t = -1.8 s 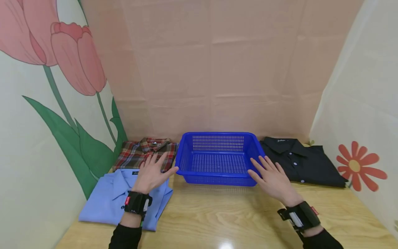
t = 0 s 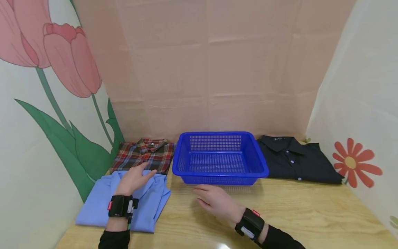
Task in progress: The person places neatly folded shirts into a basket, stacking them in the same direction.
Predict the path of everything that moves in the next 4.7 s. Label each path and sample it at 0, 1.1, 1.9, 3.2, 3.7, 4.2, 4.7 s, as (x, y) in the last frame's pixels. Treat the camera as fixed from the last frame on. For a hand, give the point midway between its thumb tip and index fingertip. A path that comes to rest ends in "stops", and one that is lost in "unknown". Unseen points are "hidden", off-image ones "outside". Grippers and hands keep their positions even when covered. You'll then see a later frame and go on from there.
left hand: (163, 167) (143, 178) (124, 186) (115, 192) (114, 190) (112, 198) (115, 198)
right hand: (203, 197) (189, 199) (182, 204) (169, 206) (163, 198) (166, 193) (173, 186)

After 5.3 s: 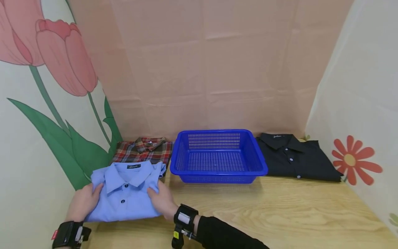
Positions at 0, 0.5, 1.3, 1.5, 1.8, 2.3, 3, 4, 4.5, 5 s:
light blue folded shirt: (126, 191) (130, 180) (150, 165) (154, 164) (160, 162) (169, 157) (191, 149) (213, 150) (214, 153) (215, 156)
left hand: (109, 189) (113, 180) (132, 161) (136, 159) (145, 157) (156, 153) (176, 147) (200, 148) (202, 151) (206, 152)
right hand: (159, 184) (163, 175) (185, 157) (190, 154) (195, 152) (205, 149) (225, 141) (247, 145) (248, 148) (249, 150)

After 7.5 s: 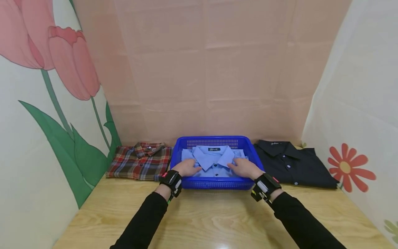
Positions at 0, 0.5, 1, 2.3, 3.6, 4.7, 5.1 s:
left hand: (209, 164) (205, 157) (195, 154) (175, 160) (159, 168) (155, 173) (155, 173)
right hand: (240, 165) (237, 158) (231, 155) (200, 162) (167, 191) stops

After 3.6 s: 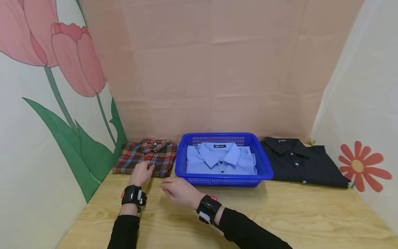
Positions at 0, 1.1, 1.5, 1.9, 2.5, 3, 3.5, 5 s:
red plaid folded shirt: (146, 158) (146, 158) (145, 163) (144, 168) (144, 170) (145, 170) (145, 170) (148, 175)
left hand: (164, 165) (160, 170) (161, 170) (157, 168) (153, 169) (137, 172) (132, 173) (141, 177)
right hand: (172, 188) (173, 190) (173, 189) (174, 190) (175, 188) (176, 183) (177, 181) (179, 176)

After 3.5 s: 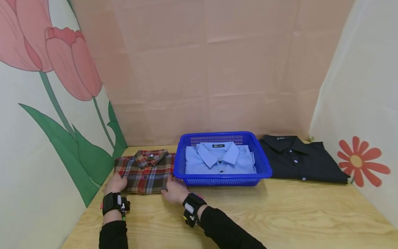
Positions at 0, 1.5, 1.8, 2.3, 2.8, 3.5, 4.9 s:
red plaid folded shirt: (144, 172) (146, 177) (147, 176) (145, 174) (144, 169) (143, 162) (162, 153)
left hand: (131, 175) (140, 180) (139, 178) (136, 175) (136, 171) (136, 163) (149, 150)
right hand: (176, 182) (178, 177) (178, 176) (172, 174) (169, 169) (168, 163) (186, 152)

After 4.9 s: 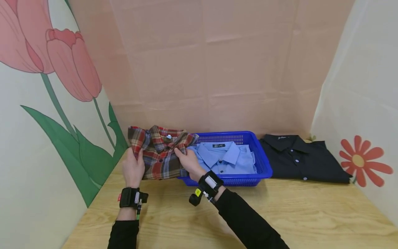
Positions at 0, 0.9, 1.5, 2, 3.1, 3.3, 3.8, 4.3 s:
red plaid folded shirt: (162, 154) (174, 151) (184, 152) (194, 154) (216, 151) (219, 153) (219, 155) hidden
left hand: (149, 151) (161, 148) (174, 146) (184, 145) (204, 151) stops
right hand: (186, 152) (202, 147) (212, 147) (219, 150) (242, 149) (245, 152) (247, 155) unknown

